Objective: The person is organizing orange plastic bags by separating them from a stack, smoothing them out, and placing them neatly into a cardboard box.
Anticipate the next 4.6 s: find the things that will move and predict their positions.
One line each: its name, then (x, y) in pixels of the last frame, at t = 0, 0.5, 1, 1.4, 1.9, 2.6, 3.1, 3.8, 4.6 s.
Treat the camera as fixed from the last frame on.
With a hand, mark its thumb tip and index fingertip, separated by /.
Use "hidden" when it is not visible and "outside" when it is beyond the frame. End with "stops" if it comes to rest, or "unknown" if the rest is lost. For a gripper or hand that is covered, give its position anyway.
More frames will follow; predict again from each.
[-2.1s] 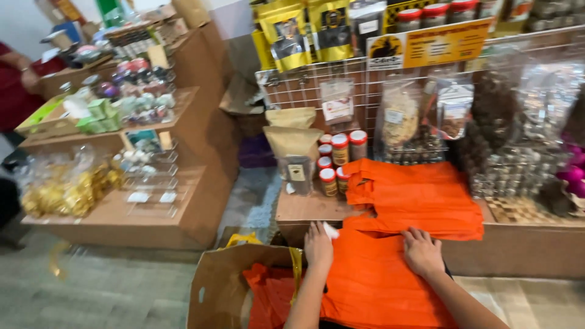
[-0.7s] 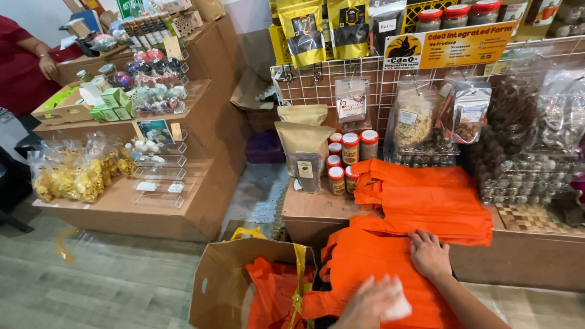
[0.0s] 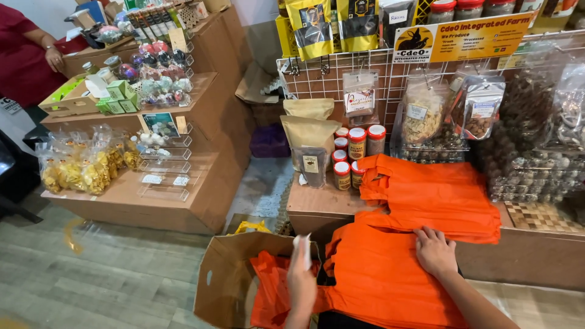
white wiping tissue: (304, 250) (385, 257) (395, 264) hidden hidden hidden hidden (430, 276) (436, 295)
left hand: (306, 274)/(300, 237) (384, 270)/(381, 238) (351, 230)/(349, 220) (354, 231)/(352, 223) (353, 228)/(354, 222) (353, 227)/(355, 223) (357, 228)/(358, 225) (365, 236)/(365, 230) (366, 240)/(367, 233)
right hand: (418, 238)/(415, 228) (415, 236)/(414, 225) (359, 264)/(362, 256) (405, 259)/(408, 255) (387, 245)/(383, 238) (366, 266)/(364, 255) (402, 258)/(398, 247) (437, 295)/(431, 285) (433, 322)/(427, 313)

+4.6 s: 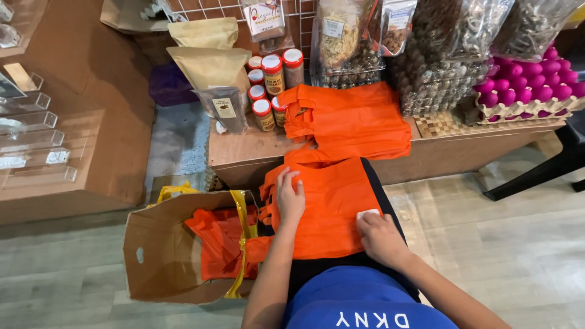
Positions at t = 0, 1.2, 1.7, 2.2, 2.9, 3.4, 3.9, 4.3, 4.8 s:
white wiping tissue: (367, 215) (339, 177) (343, 187) (345, 184) (349, 183) (391, 187) (409, 215) (401, 237) (396, 237)
left hand: (299, 181)/(299, 174) (300, 182)/(300, 175) (299, 182)/(300, 174) (299, 182)/(300, 175) (299, 182)/(300, 175) (381, 242)/(377, 221) (377, 240)/(370, 226) stops
right hand: (367, 238)/(361, 232) (344, 194)/(335, 182) (355, 197)/(352, 191) (348, 196)/(352, 190) (351, 191)/(352, 179) (390, 189)/(393, 183) (405, 202)/(405, 201) (384, 235)/(378, 225) (385, 229)/(384, 230)

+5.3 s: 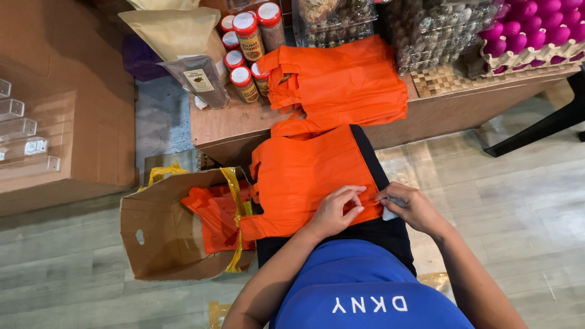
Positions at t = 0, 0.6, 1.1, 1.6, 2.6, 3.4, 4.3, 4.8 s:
white wiping tissue: (390, 210) (394, 210) (386, 202) (433, 188) hidden (273, 149) (275, 197) (400, 156)
orange bag: (311, 181) (311, 181) (312, 178) (307, 190) (331, 150) (328, 161) (330, 165) (332, 164)
left hand: (364, 207)/(359, 206) (359, 198)/(354, 201) (326, 207)/(334, 200) (194, 235)/(195, 227) (237, 151)/(239, 153) (289, 216)/(275, 205) (278, 212)/(272, 204) (273, 209)/(271, 202)
right hand: (380, 201)/(376, 202) (375, 203)/(368, 191) (372, 193)/(370, 186) (424, 166)/(426, 180) (254, 149)/(248, 145) (284, 156)/(279, 155) (289, 207)/(281, 204) (401, 162)/(404, 170)

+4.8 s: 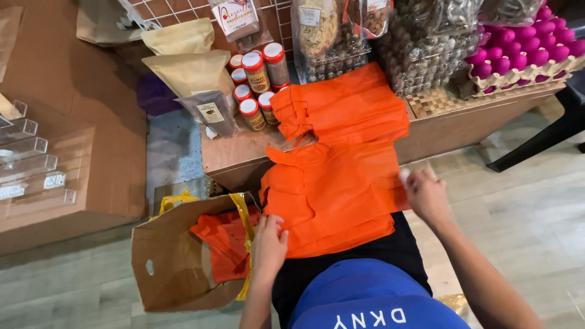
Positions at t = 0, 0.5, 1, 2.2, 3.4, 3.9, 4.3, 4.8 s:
white wiping tissue: (405, 175) (315, 184) (385, 179) hidden (412, 123) (430, 61) (417, 106) (425, 112)
orange bag: (340, 187) (340, 187) (340, 187) (336, 189) (361, 159) (358, 50) (351, 97) (347, 111)
left hand: (285, 232)/(283, 225) (338, 230)/(322, 203) (341, 231)/(323, 200) (341, 229)/(326, 201) (275, 133)/(275, 137) (264, 89)/(262, 76) (287, 141)/(289, 137) (285, 170)/(284, 155)
right hand: (406, 182)/(410, 189) (322, 196)/(315, 190) (393, 187)/(386, 185) (396, 191)/(399, 192) (415, 116)/(410, 119) (444, 43)/(445, 38) (405, 109)/(400, 106) (435, 108)/(431, 98)

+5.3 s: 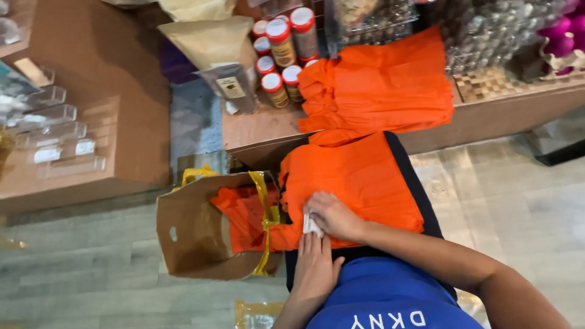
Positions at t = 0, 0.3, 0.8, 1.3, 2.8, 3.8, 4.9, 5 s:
white wiping tissue: (312, 224) (307, 187) (303, 167) hidden (323, 159) (339, 178) (385, 180) (409, 171)
left hand: (343, 258)/(326, 234) (336, 255)/(326, 228) (341, 191)/(331, 177) (341, 195)/(337, 172) (305, 162)/(301, 153) (288, 166)/(301, 159) (301, 187)/(305, 177) (312, 190)/(309, 177)
right hand: (310, 214)/(306, 215) (303, 186)/(302, 179) (308, 161)/(304, 159) (277, 179)/(280, 182) (319, 176)/(316, 169) (342, 195)/(338, 194) (392, 189)/(387, 186) (420, 180)/(419, 180)

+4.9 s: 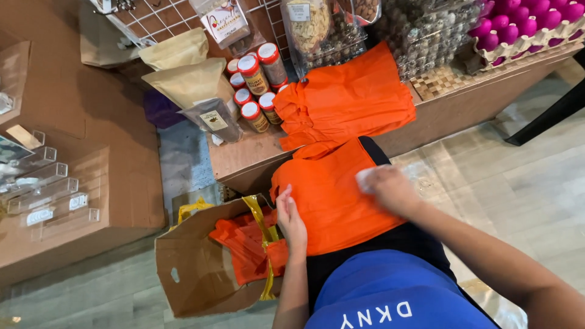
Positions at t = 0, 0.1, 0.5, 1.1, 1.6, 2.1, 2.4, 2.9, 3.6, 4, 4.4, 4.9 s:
white wiping tissue: (366, 180) (385, 168) (330, 188) (292, 246) (273, 214) (313, 217) (370, 187) (320, 229) (397, 202) (416, 187) (399, 192) (375, 199)
left hand: (288, 197)/(291, 188) (300, 198)/(295, 187) (324, 191)/(320, 178) (302, 249)/(299, 225) (268, 214)/(278, 194) (303, 225)/(293, 205) (305, 225)/(293, 205) (304, 226)/(295, 205) (385, 230)/(381, 207) (381, 218)/(378, 213) (364, 206)/(364, 208) (346, 196)/(351, 201)
right hand: (374, 187)/(369, 185) (396, 174)/(395, 174) (359, 191)/(343, 185) (356, 190)/(352, 184) (289, 235)/(267, 216) (328, 223)/(316, 218) (386, 191)/(372, 187) (322, 240)/(314, 236) (403, 211)/(398, 209) (427, 180)/(424, 176) (369, 202)/(364, 193) (369, 204)/(359, 188)

